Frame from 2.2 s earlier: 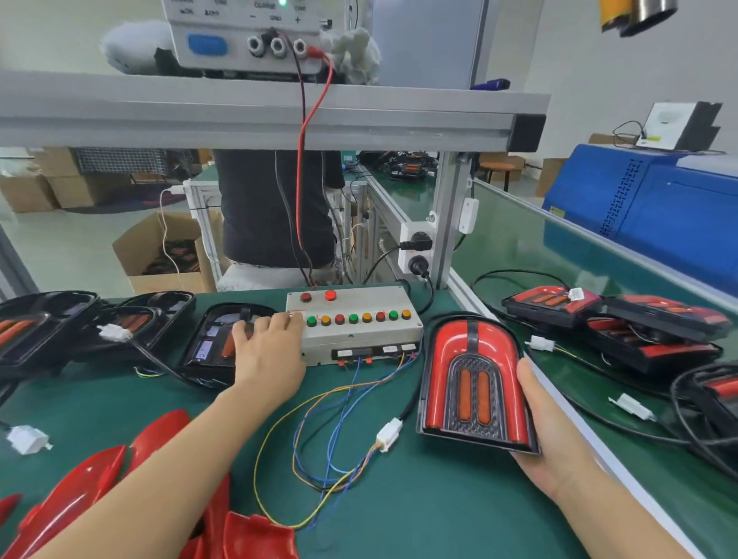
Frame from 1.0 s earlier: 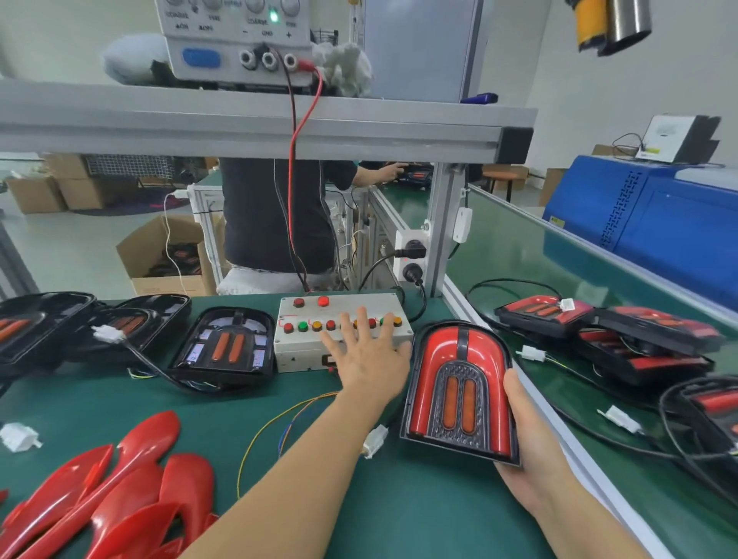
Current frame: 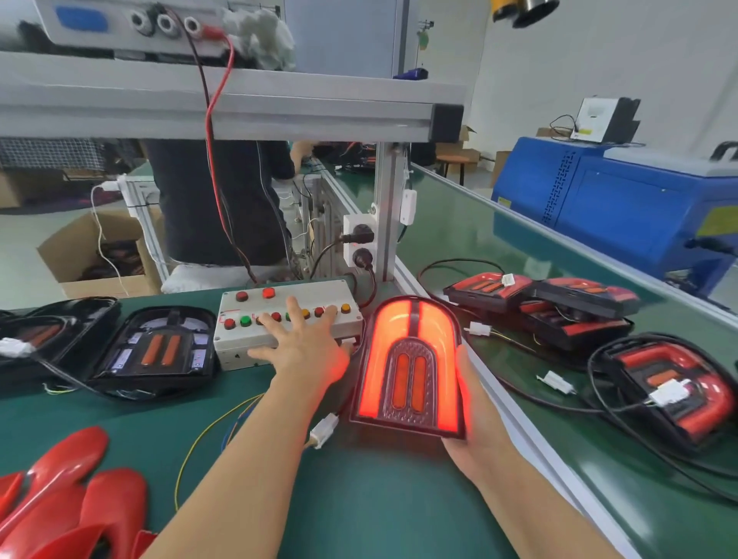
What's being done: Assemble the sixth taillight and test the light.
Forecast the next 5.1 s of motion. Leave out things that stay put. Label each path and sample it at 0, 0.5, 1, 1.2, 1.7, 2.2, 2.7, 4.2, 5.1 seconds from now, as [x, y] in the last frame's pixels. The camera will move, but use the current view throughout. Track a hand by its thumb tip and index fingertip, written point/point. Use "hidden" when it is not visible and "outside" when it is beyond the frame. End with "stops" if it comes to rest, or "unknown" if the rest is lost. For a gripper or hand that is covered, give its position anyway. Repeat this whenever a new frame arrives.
red and black taillight: [409, 369] [409, 371] [417, 370] [419, 370] [423, 370] [427, 372] [427, 373] [433, 366] [444, 384]
left hand: [346, 340]/[333, 305] [347, 339]/[332, 303] [351, 344]/[333, 304] [352, 347]/[334, 304] [350, 347]/[332, 304] [340, 352]/[333, 304] [337, 339]/[332, 295] [315, 327]/[338, 298] [311, 335]/[334, 299]
right hand: [461, 343]/[417, 340] [461, 341]/[415, 341] [471, 338]/[428, 342] [470, 338]/[426, 344] [475, 341]/[427, 344] [479, 344]/[429, 346] [479, 345]/[430, 345] [476, 345]/[439, 347] [479, 345]/[446, 359]

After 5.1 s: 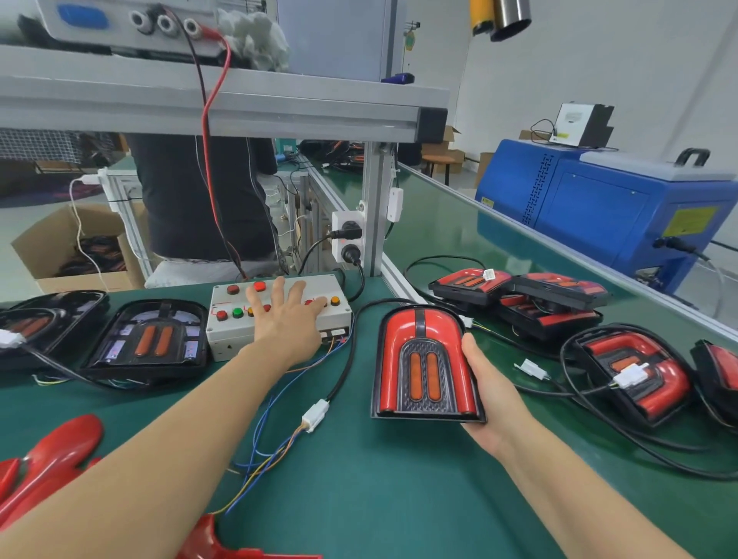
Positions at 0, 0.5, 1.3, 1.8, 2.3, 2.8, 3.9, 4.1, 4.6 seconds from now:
red and black taillight: [426, 365] [413, 379] [404, 374] [404, 374] [418, 375] [479, 349] [691, 316] [685, 321] [681, 323]
white test connector with coloured wires: [310, 421] [304, 407] [324, 370] [269, 369] [315, 420] stops
left hand: [301, 327]/[323, 293] [304, 402]/[295, 402] [321, 386]/[329, 359] [262, 379]/[266, 365] [317, 416]/[328, 412] [321, 423]/[333, 424] [310, 430]/[330, 408] [310, 431]/[330, 411] [310, 433]/[343, 407]
right hand: [459, 333]/[429, 347] [437, 344]/[418, 365] [318, 370]/[308, 348] [393, 330]/[402, 338] [436, 382]/[452, 370] [487, 359]/[480, 331] [737, 316]/outside [734, 310]/outside [692, 321]/[704, 319]

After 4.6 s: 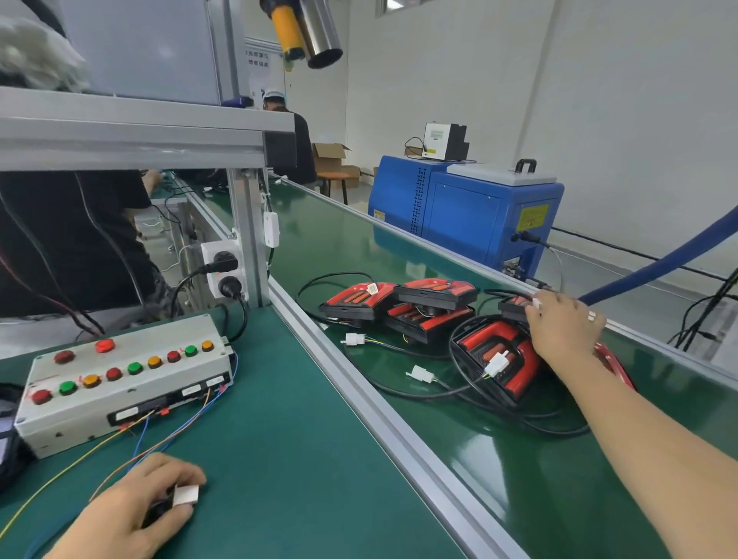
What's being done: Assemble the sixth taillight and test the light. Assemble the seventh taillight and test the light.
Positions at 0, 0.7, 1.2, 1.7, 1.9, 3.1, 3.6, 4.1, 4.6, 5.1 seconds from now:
black taillight housing with orange strips: [7, 432] [7, 432] [7, 432] [7, 432] outside outside [54, 410] [146, 445] [272, 380] [226, 446]
white test connector with coloured wires: [186, 496] [119, 526] [113, 528] [117, 532] [116, 534] [101, 542] outside stops
left hand: [182, 517]/[217, 476] [169, 498]/[189, 449] outside outside outside outside outside/[14, 436] [122, 484]/[157, 475] [147, 487]/[157, 464] [108, 521]/[133, 491]
right hand: [536, 305]/[545, 301] [164, 505]/[155, 473] [175, 514]/[161, 481] [172, 495]/[171, 464] [172, 495]/[169, 466] [172, 511]/[163, 488] [126, 413]/[101, 392] [183, 411]/[119, 418] [311, 359]/[279, 358] [266, 407]/[250, 420]

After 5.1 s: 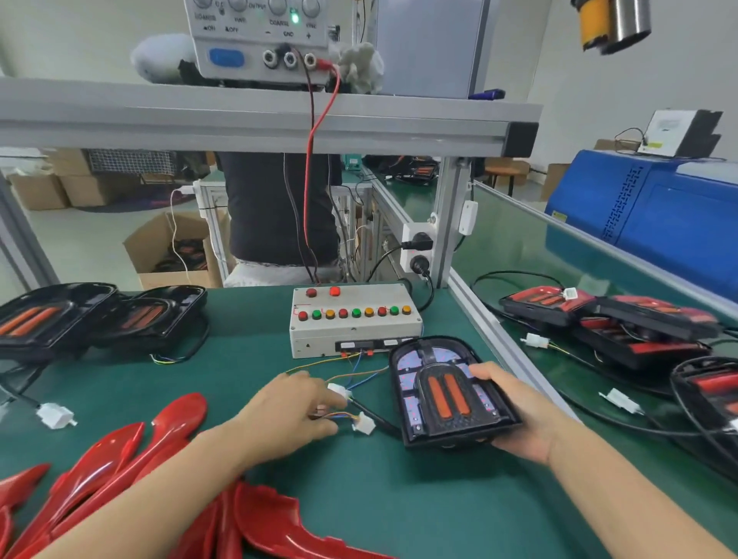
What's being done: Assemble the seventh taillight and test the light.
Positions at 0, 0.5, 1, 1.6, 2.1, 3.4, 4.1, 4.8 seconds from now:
black taillight housing with orange strips: [450, 392] [419, 394] [423, 387] [423, 387] [424, 394] [423, 410] [421, 411] [428, 398]
curved red lens cover: [150, 449] [127, 466] [171, 417] [388, 358] [456, 348] [451, 378] stops
left hand: [342, 415]/[354, 402] [221, 407]/[199, 378] [215, 369]/[219, 358] [366, 309]/[357, 304] [383, 343]/[384, 344] [417, 331]/[408, 341] [416, 329]/[403, 342] [123, 370]/[125, 357]
right hand: [463, 374]/[445, 381] [440, 368]/[451, 355] [449, 378]/[458, 354] [367, 399]/[381, 343] [467, 359]/[460, 342] [446, 414]/[434, 402] [441, 411]/[433, 403] [451, 394]/[444, 394]

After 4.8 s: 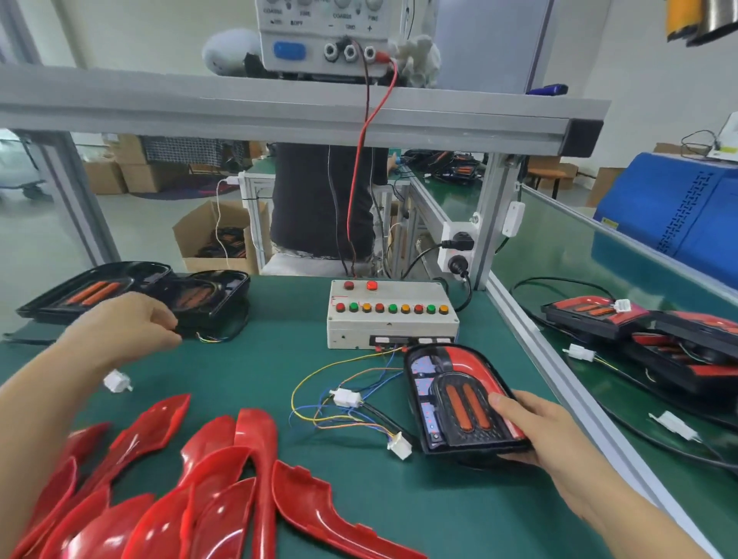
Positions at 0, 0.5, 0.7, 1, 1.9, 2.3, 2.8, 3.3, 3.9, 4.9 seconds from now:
curved red lens cover: hidden hidden hidden hidden hidden [269, 335] [396, 384] [476, 368] [439, 383] [419, 386]
left hand: [175, 344]/[177, 332] [184, 408]/[174, 379] [183, 433]/[179, 381] unknown

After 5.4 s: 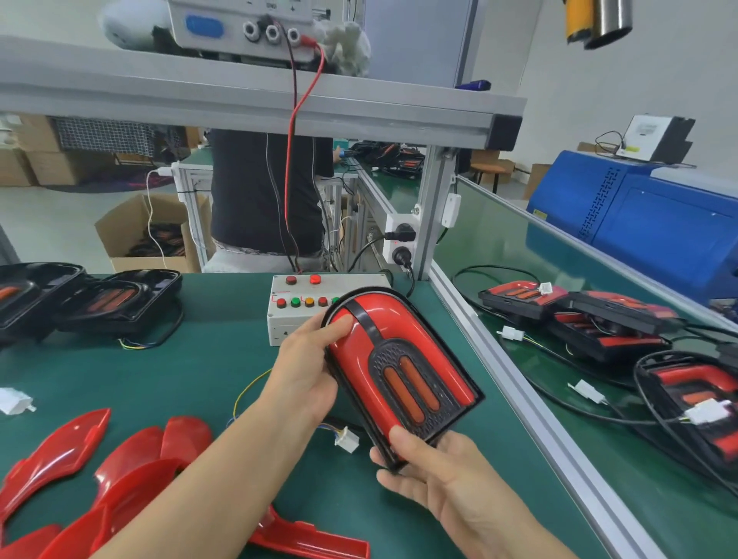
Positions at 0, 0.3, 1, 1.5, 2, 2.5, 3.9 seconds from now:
black taillight housing with orange strips: [400, 373] [404, 375] [437, 353] [448, 380] [518, 311] [439, 371] [447, 366]
curved red lens cover: [431, 346] [435, 345] [468, 327] [482, 386] [540, 320] [473, 362] [472, 367]
curved red lens cover: [359, 376] [361, 377] [390, 344] [415, 339] [493, 281] [411, 349] [422, 335]
white test connector with coloured wires: [347, 439] [347, 439] [347, 439] [347, 439] [347, 439] [347, 439] [344, 409]
left hand: [355, 323]/[357, 309] [360, 325]/[362, 308] [414, 363]/[410, 336] [431, 358]/[447, 334] [322, 408]/[361, 383] [304, 349]/[331, 347] [328, 398]/[341, 398]
right hand: [387, 447]/[372, 429] [387, 453]/[379, 428] [401, 416]/[395, 401] [492, 368]/[417, 348] [606, 297]/[535, 264] [482, 328]/[445, 344] [358, 361]/[347, 359]

